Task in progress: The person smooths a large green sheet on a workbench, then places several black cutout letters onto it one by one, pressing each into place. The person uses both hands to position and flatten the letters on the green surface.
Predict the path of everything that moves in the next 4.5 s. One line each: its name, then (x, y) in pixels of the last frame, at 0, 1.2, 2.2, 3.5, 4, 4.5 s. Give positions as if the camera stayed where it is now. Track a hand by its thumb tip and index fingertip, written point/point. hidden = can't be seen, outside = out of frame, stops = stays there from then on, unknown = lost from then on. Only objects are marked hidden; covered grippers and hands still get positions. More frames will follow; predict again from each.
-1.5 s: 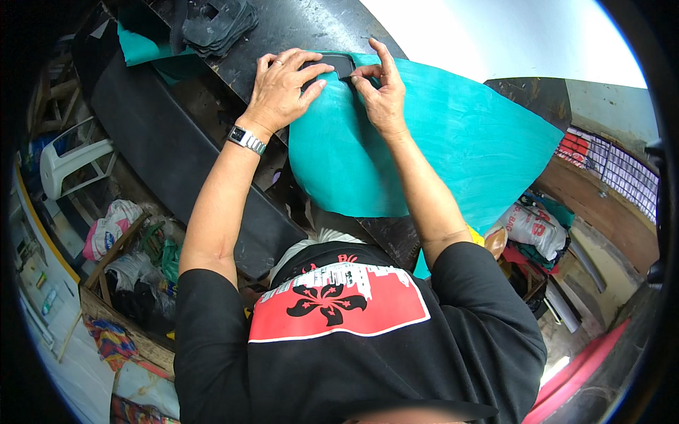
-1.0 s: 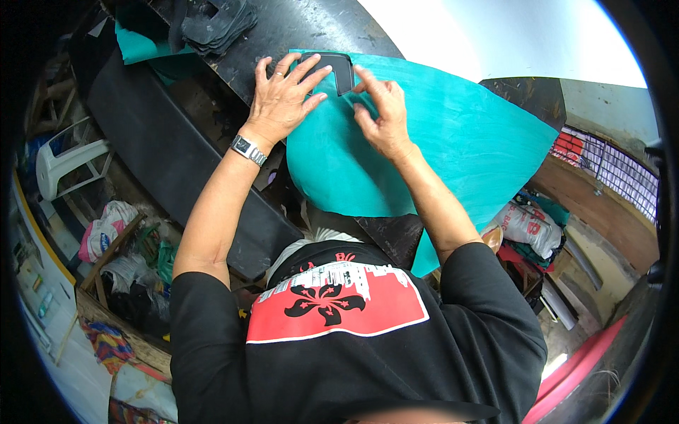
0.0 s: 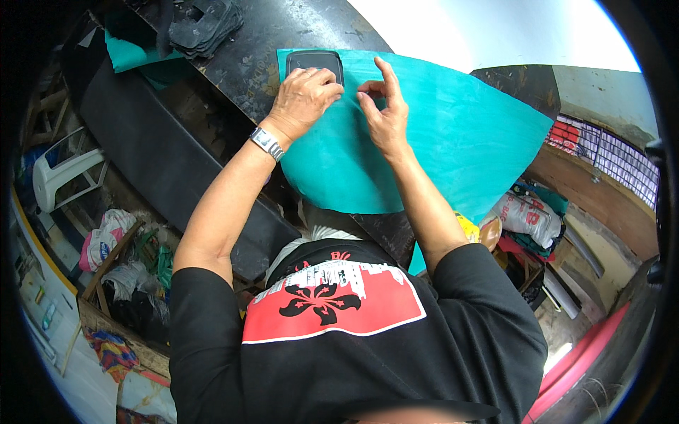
left hand: (337, 97)/(338, 90) (328, 87)/(334, 65) (314, 116)/(304, 77) (179, 114)/(187, 113) (185, 142)/(188, 131) (190, 82)/(185, 83)
right hand: (359, 96)/(379, 59) (344, 64)/(343, 28) (285, 39)/outside (197, 173)/(196, 122) (201, 140)/(186, 103) (217, 72)/(231, 9)

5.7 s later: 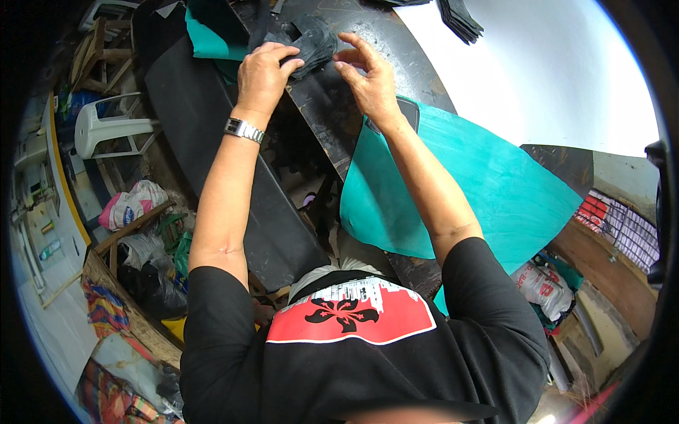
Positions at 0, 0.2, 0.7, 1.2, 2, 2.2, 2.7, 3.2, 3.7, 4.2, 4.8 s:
black U-shaped cutout: hidden hidden hidden hidden (371, 174) (389, 169) (392, 153) (390, 148) (389, 148) (394, 151) (389, 152)
left hand: (300, 61)/(294, 51) (299, 59)/(293, 49) (286, 34)/(282, 38) (234, 11)/(237, 11) (355, 161)/(357, 159) (372, 167)/(370, 142) (368, 146)/(357, 118) (369, 145)/(358, 117) (370, 145)/(360, 116) (376, 162)/(390, 135) (397, 206)/(406, 161)
right hand: (336, 67)/(342, 34) (333, 64)/(349, 28) (311, 56)/(318, 10) (313, 56)/(314, 2) (382, 175)/(408, 130) (398, 172)/(430, 139) (405, 155)/(438, 124) (402, 150)/(436, 118) (399, 151)/(433, 117) (395, 151)/(432, 113) (405, 111)/(436, 86)

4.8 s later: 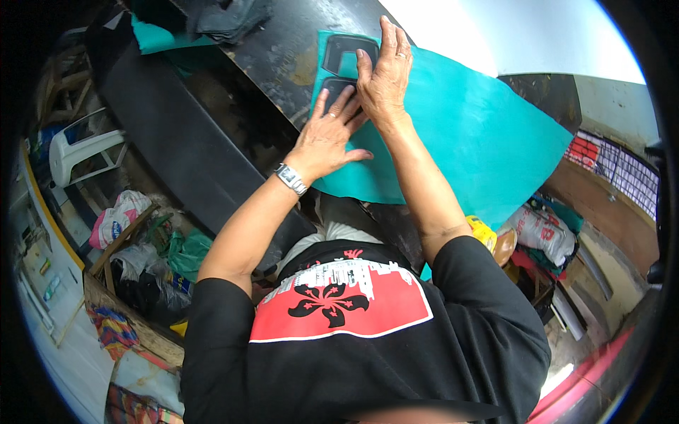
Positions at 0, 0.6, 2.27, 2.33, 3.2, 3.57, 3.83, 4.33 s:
black U-shaped cutout: hidden hidden outside outside (343, 130) (346, 139) stops
left hand: (370, 155)/(371, 106) (221, 56)/(215, 47) (234, 45)/(229, 35) (233, 40)/(227, 33) (318, 135)/(317, 129) (323, 135)/(309, 119) stops
right hand: (358, 53)/(386, 19) (240, 21)/outside outside outside (358, 136)/(377, 97) (368, 145)/(386, 116) (366, 140)/(384, 111) (364, 138)/(382, 109)

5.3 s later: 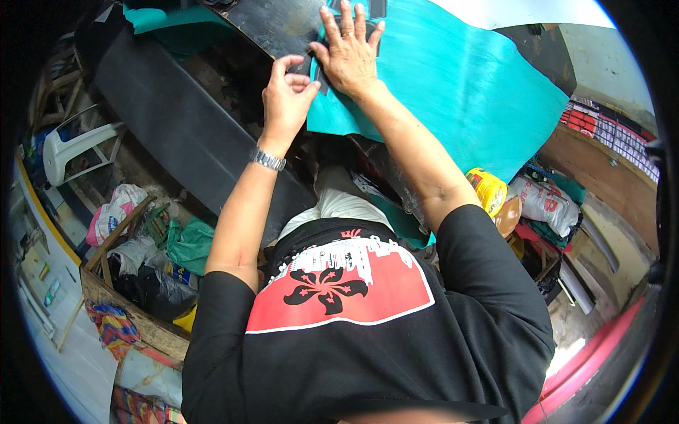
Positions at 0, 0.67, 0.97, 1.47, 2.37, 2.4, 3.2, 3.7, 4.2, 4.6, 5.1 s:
black U-shaped cutout: hidden hidden hidden outside (343, 124) (343, 126) (358, 131) stops
left hand: (320, 85)/(300, 61) (338, 98)/(329, 66) (230, 20)/(207, 10) (228, 3)/outside (320, 129)/(327, 106) (323, 129)/(327, 109) (336, 123)/(318, 94) (341, 121)/(325, 93) stops
right hand: (314, 43)/(329, 7) (302, 8)/outside outside outside (374, 115)/(385, 86) (375, 118)/(388, 89) (382, 124)/(406, 97) stops

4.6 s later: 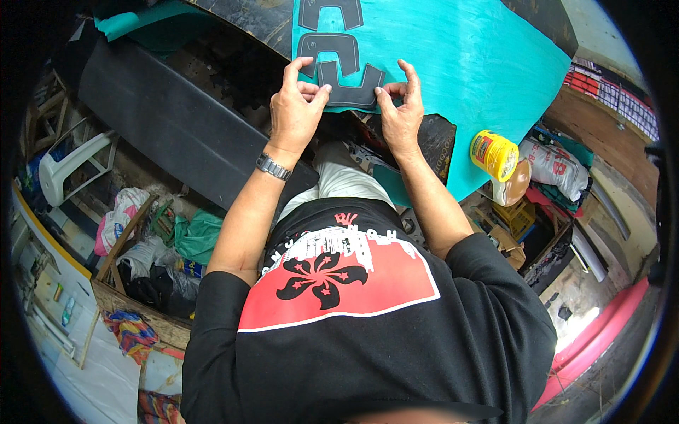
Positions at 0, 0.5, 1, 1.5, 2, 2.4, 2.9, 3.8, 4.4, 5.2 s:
left hand: (329, 88)/(311, 62) (330, 89)/(312, 59) (322, 91)/(311, 63) (289, 82)/(312, 81) (330, 101)/(321, 95) (332, 110)/(308, 92) (196, 14)/(168, 12) outside outside outside
right hand: (378, 91)/(401, 62) (377, 90)/(401, 61) (369, 95)/(404, 50) (302, 58)/(309, 18) (322, 46)/(338, 6) (283, 36)/outside outside outside outside outside

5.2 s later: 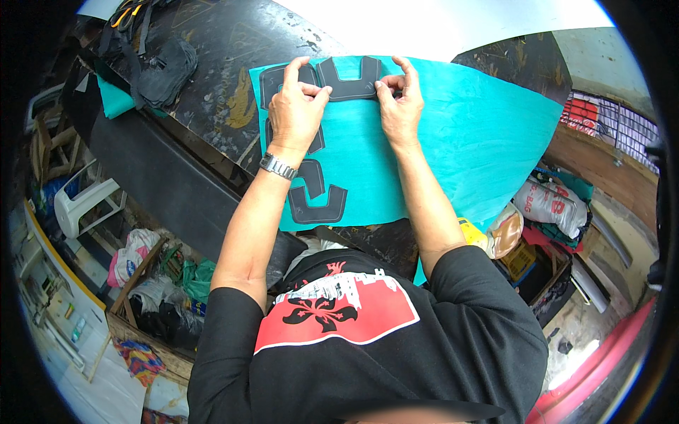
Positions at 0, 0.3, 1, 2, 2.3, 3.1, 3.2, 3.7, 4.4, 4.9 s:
black U-shaped cutout: hidden hidden hidden hidden hidden (160, 56) (181, 46) (333, 84) (362, 136) (355, 135)
left hand: (329, 90)/(308, 61) (328, 92)/(308, 63) (328, 90)/(307, 58) (239, 119)/(231, 103) (171, 105)/(142, 104) (173, 92)/(146, 79) (175, 88)/(151, 75) (192, 82)/(176, 67) (328, 136)/(329, 125) (329, 129)/(312, 105)
right hand: (378, 84)/(394, 58) (376, 83)/(391, 59) (371, 85)/(391, 56) (281, 44)/(293, 4) (177, 85)/(150, 60) (173, 47)/(163, 17) (193, 24)/outside (349, 73)/(382, 30) (385, 139)/(408, 104) (383, 131)/(404, 104)

